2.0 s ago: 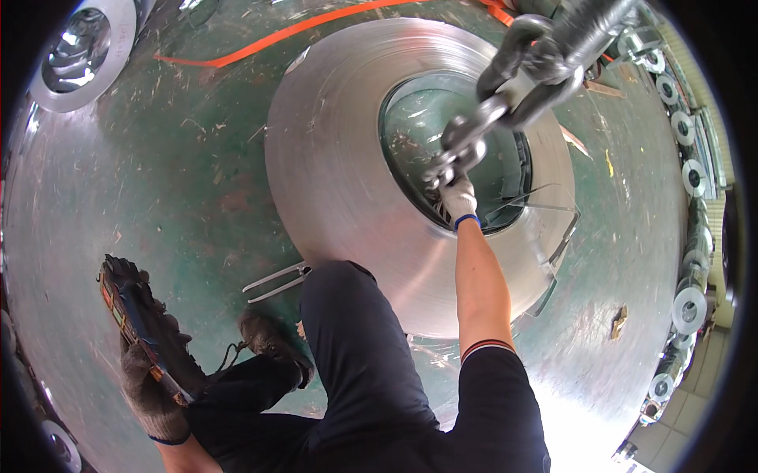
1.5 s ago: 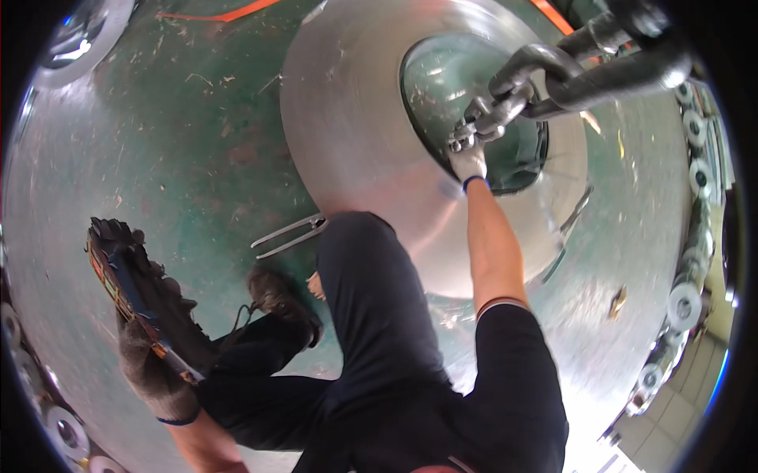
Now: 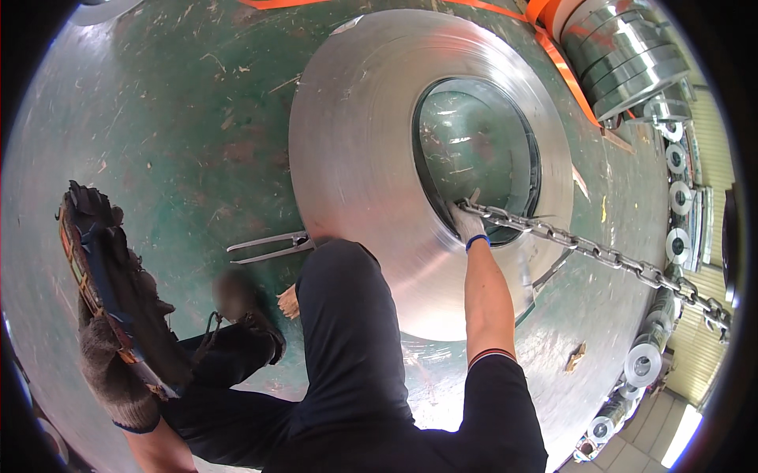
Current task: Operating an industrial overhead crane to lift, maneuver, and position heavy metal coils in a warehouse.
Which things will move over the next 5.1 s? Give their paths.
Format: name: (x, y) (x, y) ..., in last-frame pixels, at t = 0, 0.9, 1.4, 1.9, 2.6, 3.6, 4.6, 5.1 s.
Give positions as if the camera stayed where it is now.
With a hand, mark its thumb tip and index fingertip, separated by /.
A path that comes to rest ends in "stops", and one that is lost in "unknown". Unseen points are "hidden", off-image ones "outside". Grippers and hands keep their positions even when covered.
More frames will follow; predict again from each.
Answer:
yellow crane remote control: (118, 290) (114, 268) (130, 377) hidden hidden (293, 217) (294, 219) (310, 218)
steel lifting chain with hook: (586, 248) (578, 219) (589, 185) (564, 188) (578, 247) (580, 276) (568, 232) (586, 214)
left hand: (102, 326)/(107, 252) (98, 327)/(72, 233) (134, 415)/(59, 325) unknown
right hand: (433, 204)/(439, 199) (430, 199)/(439, 186) (452, 195)/(475, 188) (465, 185)/(474, 176) (493, 178)/(471, 175) (436, 196)/(441, 187) (436, 192)/(439, 195) (454, 194)/(463, 196)

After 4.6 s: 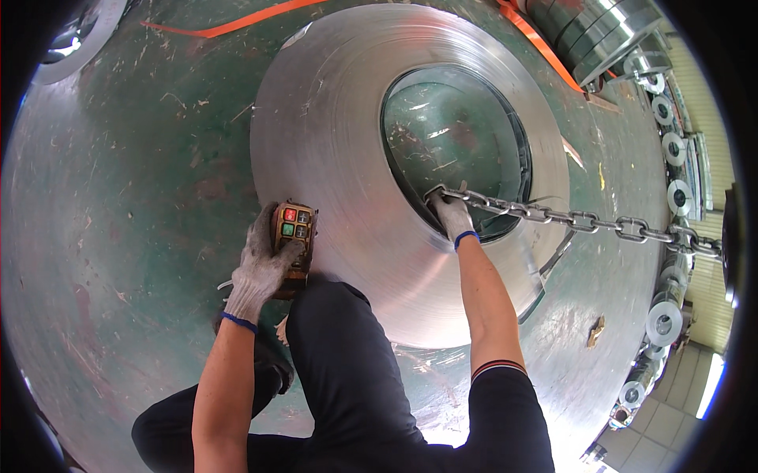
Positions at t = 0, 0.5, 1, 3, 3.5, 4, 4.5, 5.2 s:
yellow crane remote control: (291, 246) (306, 244) (312, 240) (68, 347) (60, 334) stops
steel lifting chain with hook: (580, 221) (595, 200) (553, 157) (590, 252) (603, 229) (596, 205) (556, 133) (567, 165)
left hand: (303, 243)/(280, 203) (314, 242)/(291, 203) (318, 237)/(298, 203) (36, 337)/(43, 295) (40, 338)/(45, 282) (42, 339)/(44, 288) (33, 325)/(42, 282) (30, 329)/(38, 284)
right hand: (440, 196)/(444, 198) (456, 197)/(467, 197) (453, 211)/(463, 213) (452, 196)/(446, 190) (462, 188)/(471, 192) (465, 186)/(465, 185) (443, 199)/(457, 193) (442, 193)/(456, 185)

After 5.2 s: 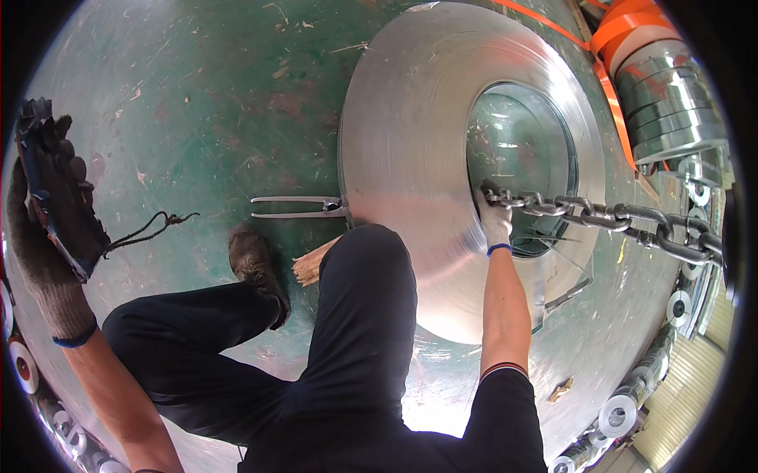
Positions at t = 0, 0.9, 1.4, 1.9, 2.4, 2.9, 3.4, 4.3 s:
yellow crane remote control: (59, 192) (28, 211) (21, 216) (85, 180) (67, 192) (61, 197) (67, 194) (68, 189)
steel lifting chain with hook: (592, 213) (573, 287) (568, 291) (607, 292) (590, 262) (587, 198) (587, 204) (565, 291)
right hand: (478, 193)/(490, 190) (477, 200)/(481, 207) (500, 193)/(502, 190) (498, 202)/(501, 207) (478, 199)/(486, 203) (483, 195)/(489, 195) (484, 212)/(487, 210) (479, 199)/(477, 195)

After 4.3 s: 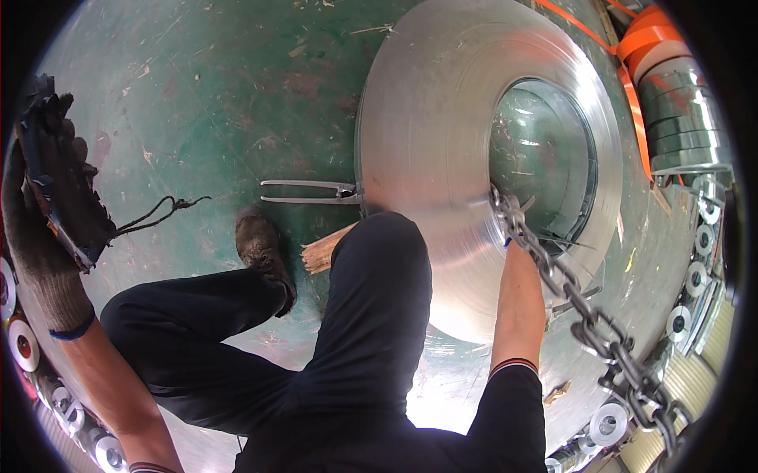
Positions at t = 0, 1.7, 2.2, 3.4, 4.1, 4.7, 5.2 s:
yellow crane remote control: (62, 177) (74, 196) (69, 167) (401, 113) (394, 90) (396, 91) (397, 111)
steel lifting chain with hook: (574, 296) (606, 267) (559, 282) stops
left hand: (26, 148)/(55, 116) (18, 191)/(49, 143) (44, 139)/(84, 99) (433, 128)/(423, 84) (428, 96)/(421, 75) (426, 106)/(423, 81) (430, 119)/(426, 91)
right hand: (491, 193)/(489, 188) (524, 191)/(521, 190) (477, 236)/(501, 221) (386, 342)/(399, 329) (369, 231)/(379, 225) (370, 220)/(381, 219) (366, 220)/(376, 216)

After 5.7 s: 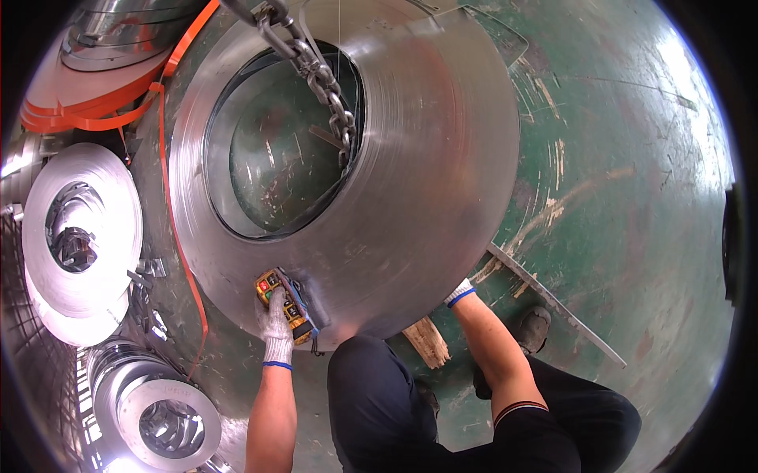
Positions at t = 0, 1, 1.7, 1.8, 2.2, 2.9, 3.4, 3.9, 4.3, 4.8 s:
left hand: (277, 289)/(265, 283) (272, 298)/(262, 290) (272, 297)/(267, 290) (270, 298)/(264, 290) (273, 295)/(264, 287) (270, 295)/(261, 290) (274, 289)/(265, 284) (284, 281)/(274, 278) (289, 278)/(277, 274) (276, 284)/(242, 278)

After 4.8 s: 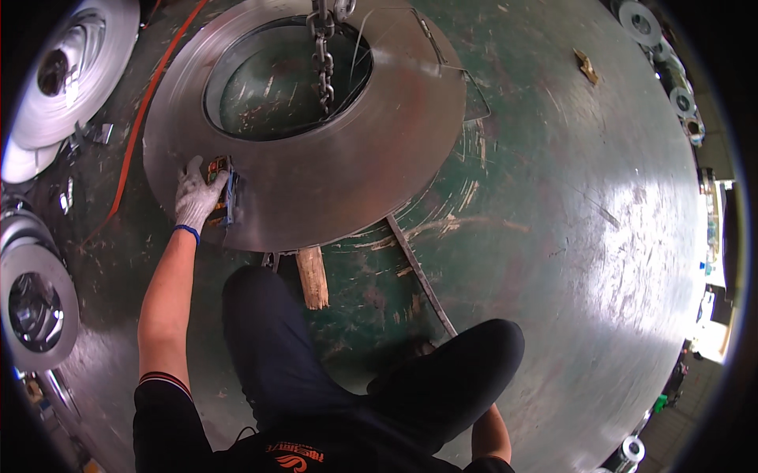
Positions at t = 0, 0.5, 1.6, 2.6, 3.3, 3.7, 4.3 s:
long flat metal strap: (422, 278) (422, 278) (422, 278) (422, 278) (428, 249) (408, 264) (422, 261)
left hand: (223, 173)/(196, 156) (302, 247)/(287, 233) (385, 231)/(367, 232) unknown
right hand: (481, 358)/(479, 350) (459, 362)/(456, 351) (479, 416)/(477, 410) (476, 413)/(475, 410) (468, 405)/(463, 403) (448, 408)/(447, 398) (464, 411)/(464, 404)

